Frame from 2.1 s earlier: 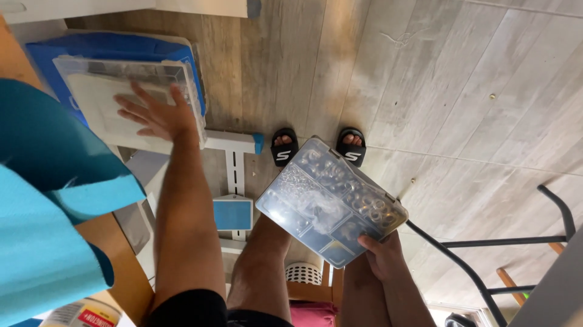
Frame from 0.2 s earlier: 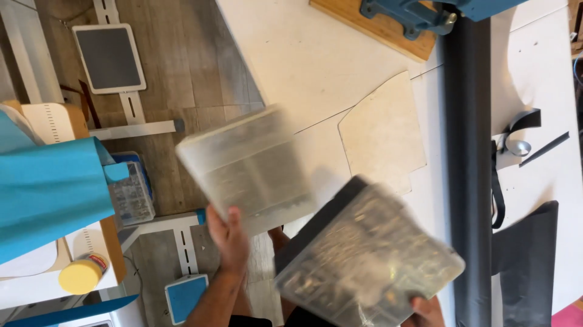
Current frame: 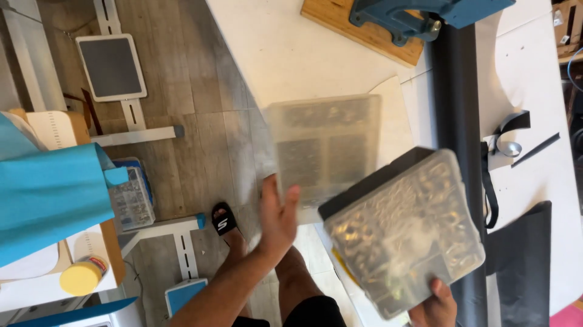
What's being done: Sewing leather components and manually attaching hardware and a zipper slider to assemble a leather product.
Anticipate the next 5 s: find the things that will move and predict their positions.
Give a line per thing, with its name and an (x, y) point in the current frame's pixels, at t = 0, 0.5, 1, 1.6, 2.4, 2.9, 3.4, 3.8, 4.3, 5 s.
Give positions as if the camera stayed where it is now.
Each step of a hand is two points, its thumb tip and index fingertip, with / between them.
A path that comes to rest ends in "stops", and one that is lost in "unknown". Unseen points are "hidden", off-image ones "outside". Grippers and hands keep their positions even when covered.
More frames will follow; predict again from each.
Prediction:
black organizer case with yellow handle: (403, 232) (389, 168) (379, 166) hidden hidden (396, 153) (396, 153) (396, 153) hidden hidden
frosted plastic box: (323, 153) (310, 140) (310, 140) (310, 140) (310, 140) (310, 140) hidden hidden hidden hidden
clear compartment box of metal hardware: (130, 196) (130, 196) (130, 196) hidden hidden (204, 237) (294, 316) (398, 232) (375, 173) (358, 152)
left hand: (296, 188)/(289, 175) (303, 205)/(299, 185) (215, 228)/(208, 223) (218, 285)/(206, 276) (206, 283)/(194, 280) (221, 290)/(210, 288) unknown
right hand: (436, 280)/(422, 252) (414, 218)/(407, 195) (411, 207)/(410, 196) (177, 210)/(179, 198) (133, 200)/(140, 201) (241, 258)/(244, 233) outside/(368, 322) outside/(479, 289) (413, 244)/(400, 236) (370, 253)/(352, 247)

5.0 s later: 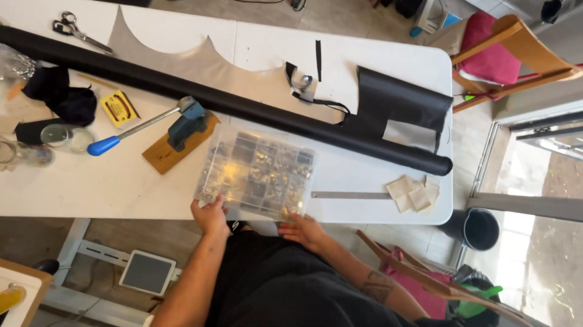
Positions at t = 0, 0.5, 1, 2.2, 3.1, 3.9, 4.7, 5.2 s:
left hand: (221, 195)/(196, 201) (215, 186)/(185, 179) (240, 52)/(239, 53) (271, 152)/(271, 155) (291, 159)/(290, 160) (293, 161)/(296, 160) (293, 164)/(292, 164) (291, 162)/(293, 158)
right hand: (291, 214)/(293, 216) (311, 214)/(294, 220) (316, 233)/(304, 232) (339, 217)/(335, 215) (341, 231)/(336, 227) (336, 218)/(327, 215) (336, 195)/(322, 191) (336, 204)/(322, 201)

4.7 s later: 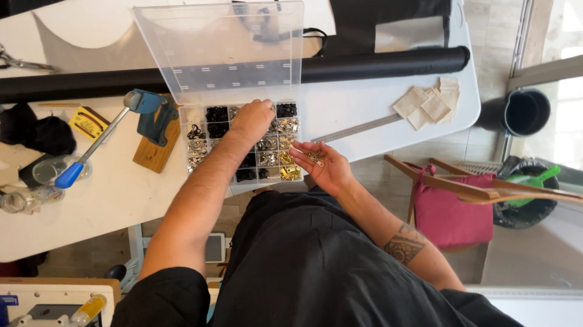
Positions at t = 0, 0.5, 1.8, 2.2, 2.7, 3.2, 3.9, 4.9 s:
clear compartment box of metal hardware: (243, 144) (243, 144) (239, 143) (243, 142) (251, 138) (251, 140) (248, 141) (206, 143)
wooden chair with red cushion: (455, 206) (455, 206) (455, 206) (455, 206) (455, 206) (455, 206) (455, 206) (487, 209)
handful of metal zipper sliders: (315, 158) (321, 165) (340, 178) hidden hidden hidden hidden hidden
left hand: (269, 120)/(269, 122) (267, 119)/(268, 113) (248, 160)/(228, 134) (246, 169)/(217, 144) (208, 168)/(177, 158) (213, 179)/(199, 170) (214, 186)/(193, 172) (375, 180)/(374, 166)
right hand: (322, 142)/(304, 143) (326, 150)/(309, 153) (338, 159)/(339, 174) (307, 159)/(304, 169) (287, 183)/(295, 185) (284, 179)/(294, 183) (281, 179)/(289, 178) (503, 167)/(496, 172)

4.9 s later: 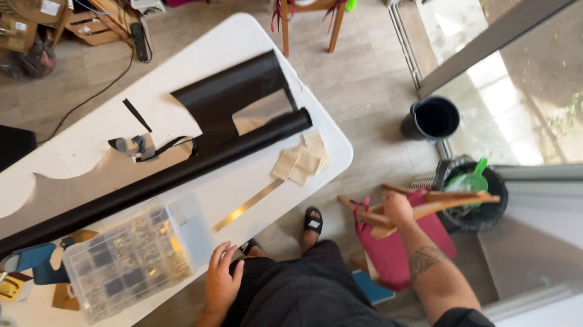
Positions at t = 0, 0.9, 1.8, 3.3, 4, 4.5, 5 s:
wooden chair with red cushion: (405, 234) (418, 197) hidden hidden hidden hidden hidden
wooden chair with red cushion and grey cloth: (310, 11) (310, 11) (310, 11) (310, 11) outside outside outside
left hand: (240, 260)/(236, 247) (283, 216)/(273, 215) (367, 80)/(367, 82) outside/(359, 1) outside outside outside
right hand: (384, 196)/(385, 201) (381, 196)/(382, 202) (449, 33)/(447, 38) outside outside outside outside

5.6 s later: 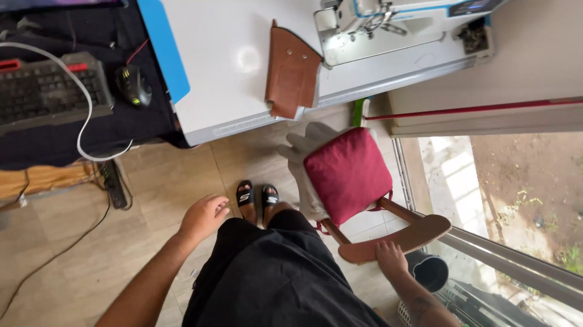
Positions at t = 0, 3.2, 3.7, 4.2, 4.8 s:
wooden chair with red cushion and grey cloth: (351, 180) (354, 222) stops
brown leather piece with zipper: (292, 73) (294, 73) (295, 83) (305, 154) (333, 168)
left hand: (227, 210)/(227, 202) (302, 51)/(308, 54) (299, 63)/(299, 56) (313, 155)/(313, 154) (354, 172)/(352, 163)

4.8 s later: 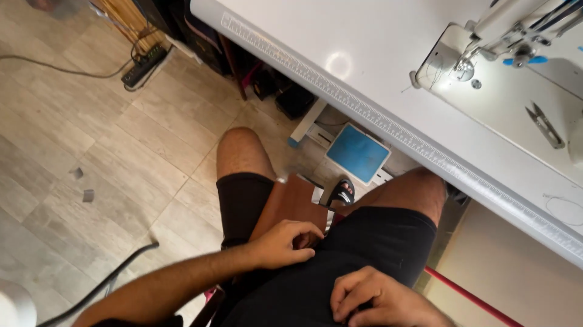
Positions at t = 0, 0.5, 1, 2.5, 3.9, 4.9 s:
brown leather piece with zipper: (291, 213) (314, 216) (310, 207) (300, 207) (299, 205) (325, 217)
metal zipper slider: hidden (356, 247) (345, 232) (327, 237) (329, 237) (329, 215)
left hand: (311, 250)/(323, 237) (326, 239)/(337, 239) (325, 234)/(322, 235) (327, 240)/(323, 227) (325, 236)/(320, 226) (328, 212)/(319, 207)
right hand: (343, 323)/(336, 321) (356, 240)/(354, 237) (347, 229)/(345, 225) (336, 239)/(334, 234) (329, 250)/(328, 242) (341, 224)/(344, 215)

